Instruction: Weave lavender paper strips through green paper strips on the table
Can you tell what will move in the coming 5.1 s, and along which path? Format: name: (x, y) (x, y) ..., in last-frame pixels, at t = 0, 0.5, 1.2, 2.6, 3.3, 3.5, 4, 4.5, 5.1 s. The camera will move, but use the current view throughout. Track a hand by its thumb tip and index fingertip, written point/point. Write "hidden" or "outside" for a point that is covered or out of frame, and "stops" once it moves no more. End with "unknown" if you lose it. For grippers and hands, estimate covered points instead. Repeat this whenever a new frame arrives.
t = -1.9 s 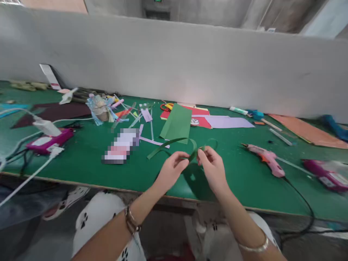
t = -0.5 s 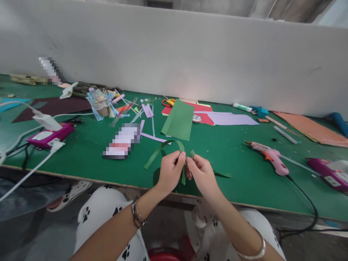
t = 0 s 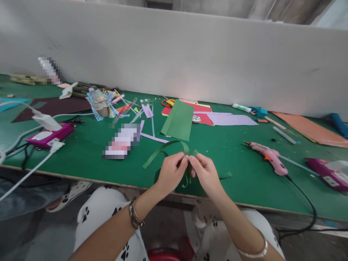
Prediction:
green paper strip: (221, 177) (218, 175) (219, 174) (194, 152) stops

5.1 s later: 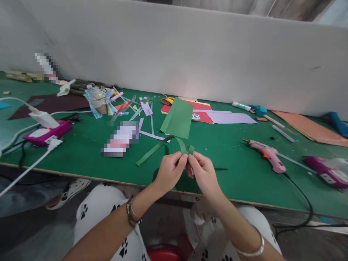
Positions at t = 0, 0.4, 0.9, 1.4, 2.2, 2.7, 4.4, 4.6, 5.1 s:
green paper strip: (167, 139) (165, 137) (165, 136) (165, 139) (174, 139) (173, 140) (180, 138) stops
green paper strip: (191, 149) (196, 148) (214, 147) (216, 155) (228, 105) (209, 128) stops
green paper sheet: (177, 118) (177, 118) (177, 118) (177, 118) (177, 118) (178, 115) (237, 123) (206, 159) (188, 179)
left hand: (187, 153)/(179, 168) (181, 145)/(179, 161) (182, 157)/(172, 166) (177, 156)/(173, 157) (165, 150)/(165, 142) (166, 151)/(167, 142) (126, 146)/(105, 128) (129, 146)/(113, 123) (170, 192)/(175, 180)
right hand: (187, 154)/(193, 169) (199, 147)/(202, 163) (225, 139)/(231, 150) (228, 144)/(231, 150) (237, 94)/(239, 90) (175, 124)/(187, 117) (237, 133)/(237, 130) (217, 146)/(212, 142) (201, 152)/(192, 149)

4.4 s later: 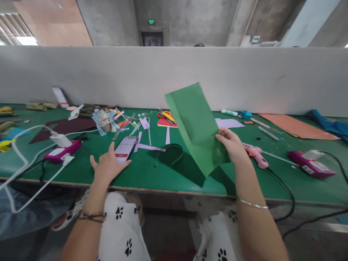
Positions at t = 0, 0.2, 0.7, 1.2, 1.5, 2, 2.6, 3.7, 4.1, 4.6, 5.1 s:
green paper strip: (172, 145) (172, 145) (172, 145) (170, 139) (186, 128) (202, 128) stops
green paper sheet: (197, 128) (181, 154) (177, 175) (178, 178) (179, 174) (173, 164) (174, 161) (172, 157) (176, 157) stops
left hand: (127, 156)/(110, 142) (130, 155)/(116, 137) (166, 193)/(170, 182) (156, 188)/(167, 184) (153, 184)/(166, 178) (153, 173)/(164, 167) (166, 176)/(165, 179) (168, 171)/(163, 176) (166, 173)/(161, 179) (164, 174)/(159, 178) (161, 174)/(155, 178)
right hand: (214, 136)/(215, 134) (201, 148)/(198, 145) (190, 155)/(183, 154) (185, 148)/(175, 149) (201, 137)/(196, 135) (187, 164)/(183, 159) (177, 177)/(175, 176) (178, 171)/(180, 176) (180, 174)/(181, 178) (174, 172)/(177, 176) (174, 172)/(177, 175)

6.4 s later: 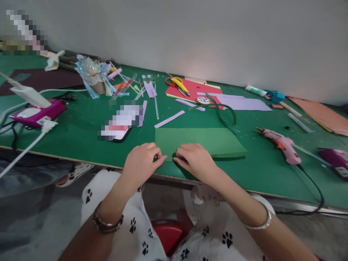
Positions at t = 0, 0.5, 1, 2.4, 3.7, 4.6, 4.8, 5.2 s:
green paper sheet: (198, 144) (198, 144) (198, 143) (199, 144) (192, 145) (189, 144) (189, 143) (186, 143)
left hand: (164, 155)/(156, 163) (162, 156)/(156, 163) (162, 154)/(154, 163) (183, 184)/(180, 160) (190, 157)/(184, 161) (189, 156)/(182, 160) (188, 156)/(181, 160) (185, 156)/(179, 159)
right hand: (175, 158)/(179, 161) (182, 158)/(187, 160) (183, 157)/(187, 159) (199, 156)/(201, 161) (208, 160)/(209, 163) (209, 156)/(213, 161) (216, 156)/(217, 162) (219, 154)/(223, 162)

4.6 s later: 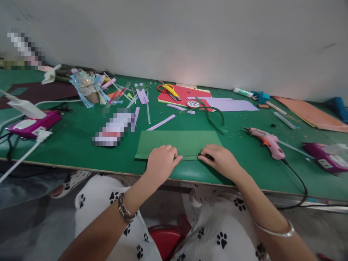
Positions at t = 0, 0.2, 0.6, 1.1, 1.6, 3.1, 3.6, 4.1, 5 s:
left hand: (179, 157)/(173, 161) (178, 157)/(172, 161) (176, 157)/(170, 161) (175, 157)/(170, 160) (176, 157)/(171, 160) (174, 159)/(169, 162) (173, 159)/(167, 162) (173, 159)/(167, 161) (140, 156)/(133, 163)
right hand: (198, 156)/(203, 160) (204, 156)/(206, 161) (206, 153)/(211, 160) (215, 153)/(220, 160) (218, 153)/(219, 157) (185, 158)/(187, 162) stops

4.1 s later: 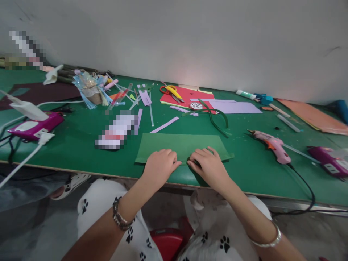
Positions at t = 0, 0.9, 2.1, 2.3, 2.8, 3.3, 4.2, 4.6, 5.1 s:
green paper sheet: (182, 149) (183, 150) (197, 145) stops
left hand: (176, 162)/(171, 165) (144, 160)/(136, 167) (169, 165)/(164, 166) (168, 164)/(162, 167) (167, 162)/(160, 168) (170, 162)/(161, 168) (164, 163)/(159, 167) (162, 164)/(161, 164) (172, 165)/(171, 162)
right hand: (188, 160)/(191, 165) (188, 160)/(191, 165) (182, 162)/(183, 163) (179, 162)/(183, 163) (179, 160)/(183, 163) (179, 159)/(182, 163) (177, 160)/(182, 164) (171, 163)/(180, 163) (179, 161)/(181, 163)

